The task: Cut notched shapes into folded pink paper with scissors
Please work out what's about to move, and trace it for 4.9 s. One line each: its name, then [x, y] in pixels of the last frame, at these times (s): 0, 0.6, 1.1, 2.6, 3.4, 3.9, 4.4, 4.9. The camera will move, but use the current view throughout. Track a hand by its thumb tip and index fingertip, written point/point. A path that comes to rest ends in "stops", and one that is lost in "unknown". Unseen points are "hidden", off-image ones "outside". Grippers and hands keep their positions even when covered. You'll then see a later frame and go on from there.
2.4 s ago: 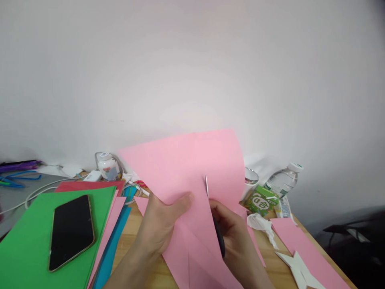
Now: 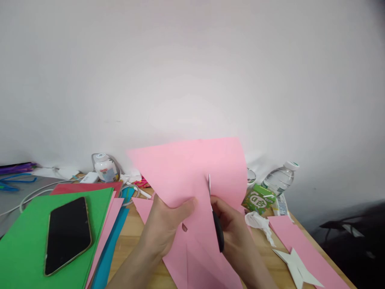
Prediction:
folded pink paper: [190, 185] [191, 184] [186, 182] [175, 176] [178, 176] stops
left hand: [200, 198]/[192, 190] [194, 190]/[189, 177] [183, 183]/[177, 170] [188, 186]/[175, 168] stops
right hand: [193, 230]/[195, 209] [192, 227]/[196, 207] [193, 226]/[194, 207] [193, 227]/[193, 200] [191, 226]/[194, 205] [192, 229]/[196, 205] [193, 226]/[196, 206] [193, 225]/[197, 209]

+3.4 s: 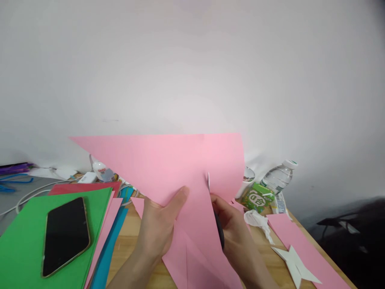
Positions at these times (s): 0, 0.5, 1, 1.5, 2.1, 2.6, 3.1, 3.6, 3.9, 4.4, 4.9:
black-handled scissors: [215, 214] [216, 214] [216, 214] [216, 213] [220, 213] [220, 213] [219, 210] [219, 210] [219, 210] [219, 208] [220, 207]
folded pink paper: [177, 175] [179, 176] [179, 176] [179, 176] [185, 178] stops
left hand: [190, 185]/[177, 167] [191, 186]/[178, 166] [190, 186]/[177, 166] [190, 187]/[178, 166] [193, 189]/[178, 167] [193, 189]/[181, 168] [195, 190]/[185, 169] [195, 190]/[184, 170] [196, 190]/[183, 169] [195, 190]/[182, 169] [199, 193]/[189, 174]
right hand: [192, 225]/[194, 204] [193, 228]/[196, 204] [193, 226]/[196, 205] [194, 224]/[197, 208] [197, 223]/[198, 202] [197, 224]/[200, 206] [198, 219]/[200, 199] [197, 220]/[199, 201] [196, 220]/[199, 202] [197, 217]/[200, 204] [200, 216]/[203, 198]

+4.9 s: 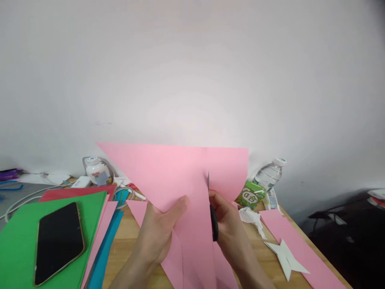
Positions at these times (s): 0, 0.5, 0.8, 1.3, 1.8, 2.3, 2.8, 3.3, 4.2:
black-handled scissors: [212, 207] [200, 229] [197, 230] [198, 233] [199, 236] [199, 236] [199, 235] [202, 236] [202, 234]
folded pink paper: [179, 182] [173, 210] [171, 212] [171, 214] [170, 216] [171, 216] [171, 216] [173, 219] [174, 218]
left hand: [190, 195]/[182, 176] [184, 219]/[177, 206] [182, 223]/[175, 212] [182, 225]/[176, 215] [181, 228]/[176, 218] [181, 228]/[179, 222] [181, 228]/[178, 220] [183, 232]/[181, 225] [184, 231]/[179, 218]
right hand: [193, 217]/[196, 199] [190, 239]/[189, 223] [186, 243]/[187, 223] [186, 245]/[189, 223] [187, 247]/[189, 227] [187, 250]/[189, 227] [186, 249]/[189, 228] stops

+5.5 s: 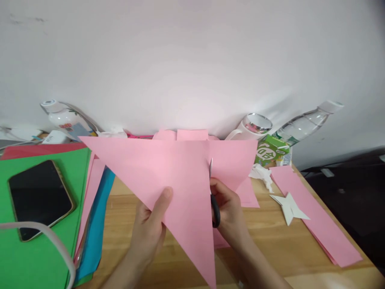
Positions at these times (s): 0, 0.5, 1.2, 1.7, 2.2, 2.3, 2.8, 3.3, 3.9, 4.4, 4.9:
left hand: [174, 189]/[172, 180] [178, 190]/[175, 183] [180, 190]/[173, 175] [179, 191]/[172, 178] [180, 190]/[173, 175] [180, 190]/[174, 177] [180, 192]/[173, 177] [182, 195]/[176, 185] [182, 194]/[173, 177] [182, 194]/[176, 181] [185, 196]/[179, 179]
right hand: [192, 207]/[199, 191] [192, 207]/[198, 188] [193, 204]/[198, 184] [193, 205]/[197, 183] [193, 203]/[198, 184] [193, 203]/[198, 184] [193, 204]/[198, 185] [197, 201]/[201, 184] [196, 200]/[202, 185] [196, 199]/[200, 185] [200, 196]/[202, 181]

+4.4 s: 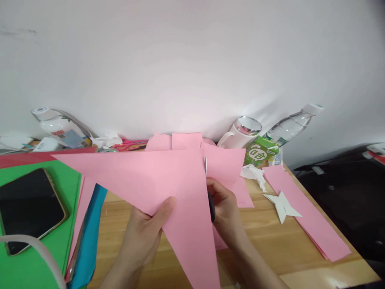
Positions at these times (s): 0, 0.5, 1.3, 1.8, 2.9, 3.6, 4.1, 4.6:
black-handled scissors: [209, 193] [211, 192] [211, 191] [212, 191] [213, 190] [214, 189] [217, 186] [264, 241]
folded pink paper: [167, 186] [170, 187] [172, 187] [172, 188] [174, 188] [174, 188] [172, 189] [156, 183]
left hand: [176, 198]/[170, 184] [179, 199]/[174, 183] [179, 199]/[175, 190] [179, 201]/[175, 186] [181, 202]/[177, 190] [181, 203]/[180, 192] [178, 198]/[175, 184] [165, 189]/[159, 184]
right hand: [191, 202]/[195, 188] [195, 199]/[197, 184] [192, 198]/[197, 188] [193, 198]/[198, 184] [195, 198]/[199, 183] [195, 197]/[201, 184] [203, 191]/[206, 186] [246, 233]/[260, 223]

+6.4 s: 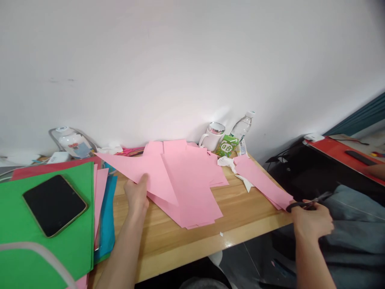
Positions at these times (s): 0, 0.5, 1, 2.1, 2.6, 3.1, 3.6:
black-handled scissors: [309, 204] [205, 185] [202, 180] [218, 171] [204, 182] [194, 175] [190, 184]
folded pink paper: [149, 170] [139, 173] [145, 175] [131, 167] stops
folded pink paper: [191, 189] [191, 189] [181, 189] [172, 154] [158, 141] [156, 133] [169, 141]
left hand: [149, 174]/[145, 172] [139, 178]/[132, 170] [143, 178]/[138, 171] [172, 175]/[168, 186] [162, 161]/[160, 168] [166, 160]/[168, 168] [161, 156]/[158, 168]
right hand: [296, 203]/[304, 198] [200, 189]/[204, 183] [202, 183]/[203, 179] [204, 172]/[214, 170] [193, 187]/[197, 181] [179, 173]/[188, 175] [178, 188]/[181, 183]

